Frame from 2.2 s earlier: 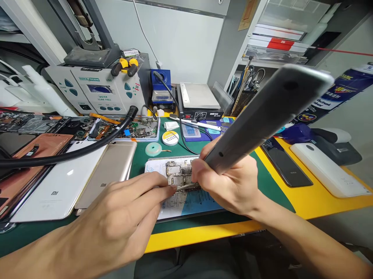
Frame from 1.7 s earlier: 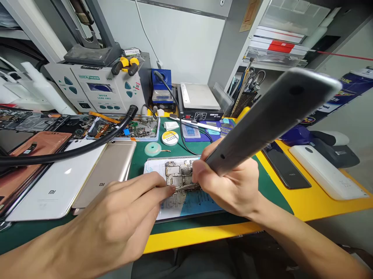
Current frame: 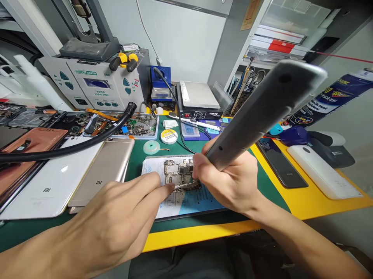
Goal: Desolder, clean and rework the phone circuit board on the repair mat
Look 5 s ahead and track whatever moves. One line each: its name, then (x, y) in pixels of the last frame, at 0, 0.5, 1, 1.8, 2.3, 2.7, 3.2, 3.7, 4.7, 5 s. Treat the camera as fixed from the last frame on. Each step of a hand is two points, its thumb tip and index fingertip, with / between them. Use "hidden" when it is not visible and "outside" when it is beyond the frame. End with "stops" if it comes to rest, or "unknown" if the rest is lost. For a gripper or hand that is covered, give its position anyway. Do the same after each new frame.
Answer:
gray metal utility knife: (258, 114) (251, 117) (263, 115) (268, 114) (262, 112) (267, 111) (264, 116) (263, 122) (267, 119) (262, 117)
metal tweezers: (174, 188) (174, 189) (167, 191) (167, 193) (167, 190) (167, 192) (167, 191) (171, 189) (172, 189) (169, 190)
left hand: (151, 195)/(168, 202) (150, 197)/(167, 202) (149, 199)/(173, 193) (150, 202)/(170, 201) (152, 195)/(173, 195) (149, 199)/(172, 198) (148, 199)/(172, 198) (149, 195)/(170, 198) (153, 192)/(173, 195) (155, 193)/(174, 190)
right hand: (190, 163)/(209, 179) (189, 162)/(207, 178) (199, 148)/(223, 170) (193, 160)/(207, 177) (199, 147)/(221, 169) (195, 152)/(220, 173) (192, 160)/(209, 175) (191, 162)/(209, 178) (200, 150)/(216, 173) (201, 143)/(219, 170)

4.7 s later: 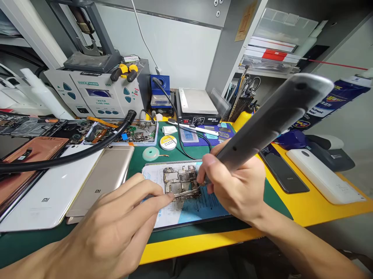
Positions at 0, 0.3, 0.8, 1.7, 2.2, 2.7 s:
gray metal utility knife: (262, 126) (257, 125) (262, 123) (251, 128) (252, 132) (245, 131)
metal tweezers: (171, 197) (168, 198) (167, 196) (165, 204) stops
left hand: (152, 200)/(173, 203) (154, 201)/(173, 197) (149, 205)/(170, 197) (149, 213)/(171, 199) stops
right hand: (198, 157)/(215, 180) (199, 150)/(218, 177) (205, 146)/(222, 173) (195, 163)/(205, 183) (194, 166)/(211, 182) (194, 165)/(206, 183)

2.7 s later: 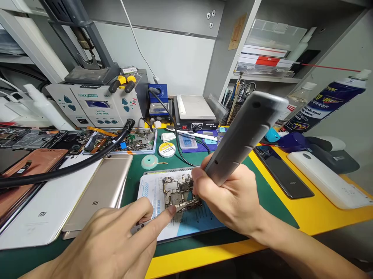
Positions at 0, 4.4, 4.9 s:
gray metal utility knife: (240, 138) (253, 121) (249, 125)
right hand: (191, 174)/(203, 192) (246, 128)/(246, 120) (242, 127)/(243, 118)

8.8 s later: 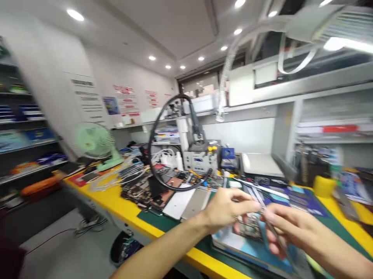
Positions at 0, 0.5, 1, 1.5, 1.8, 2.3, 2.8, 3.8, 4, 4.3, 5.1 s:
metal tweezers: (272, 226) (275, 221) (280, 218) (273, 210) (272, 214) (273, 216) (273, 216) (274, 217) (273, 215) (273, 217) (275, 221)
left hand: (264, 204)/(257, 211) (261, 195)/(250, 204) (251, 185)/(248, 194) (263, 200)/(266, 214) (261, 199)/(264, 218) (259, 199)/(266, 216) (263, 200)/(262, 213) (258, 199)/(256, 213) (259, 198)/(256, 210) (252, 196)/(257, 209) (260, 205)/(270, 215)
right hand: (261, 212)/(269, 238) (267, 210)/(270, 230) (270, 204)/(272, 221) (264, 202)/(280, 227) (269, 207)/(292, 236) (268, 210)/(284, 234) (271, 212)/(296, 238) (270, 209)/(289, 236) (269, 208)/(286, 235) (265, 206)/(282, 237) (267, 221)/(271, 234)

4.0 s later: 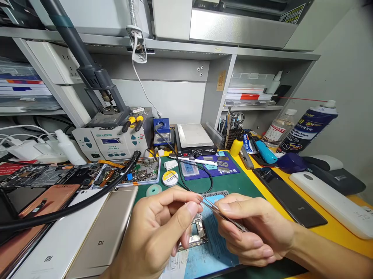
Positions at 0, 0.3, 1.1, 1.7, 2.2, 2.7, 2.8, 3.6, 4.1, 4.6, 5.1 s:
left hand: (210, 201)/(200, 207) (198, 198)/(200, 201) (210, 209)/(217, 208) (203, 209)/(211, 205) (201, 204)/(211, 205) (203, 202)/(208, 204) (202, 201)/(206, 203) (206, 194)/(206, 196) (203, 196)/(209, 196) (204, 199)/(209, 204) (184, 186)/(191, 198)
right hand: (220, 206)/(238, 235) (215, 205)/(231, 235) (215, 221)/(220, 237) (217, 217)/(212, 225) (219, 216)/(215, 226) (217, 215)/(219, 235) (218, 215)/(219, 236) (215, 198)/(225, 237) (216, 200)/(227, 239) (208, 210)/(227, 239) (211, 207)/(231, 235)

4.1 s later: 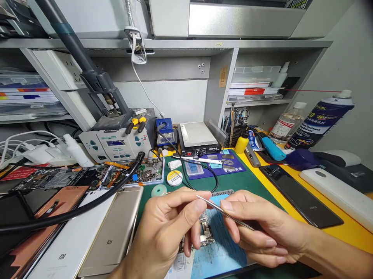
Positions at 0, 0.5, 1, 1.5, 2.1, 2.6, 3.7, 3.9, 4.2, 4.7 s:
metal tweezers: (226, 214) (225, 216) (224, 213) (224, 212) (225, 216) (220, 209) (234, 188) (232, 191) (235, 190) (242, 195)
left hand: (207, 197)/(214, 196) (208, 200)/(214, 205) (188, 186)/(195, 198) (207, 202)/(209, 204) (203, 201)/(204, 209) (196, 190)/(195, 204) (202, 201)/(200, 193) (200, 203)/(203, 202) (197, 202)/(195, 210) (197, 204)/(201, 210)
right hand: (221, 201)/(234, 241) (213, 211)/(234, 240) (216, 207)/(238, 236) (215, 213)/(223, 236) (216, 214)/(221, 236) (207, 208)/(229, 229) (226, 193)/(218, 187) (224, 195)/(217, 191) (223, 196)/(215, 193) (228, 203)/(224, 201)

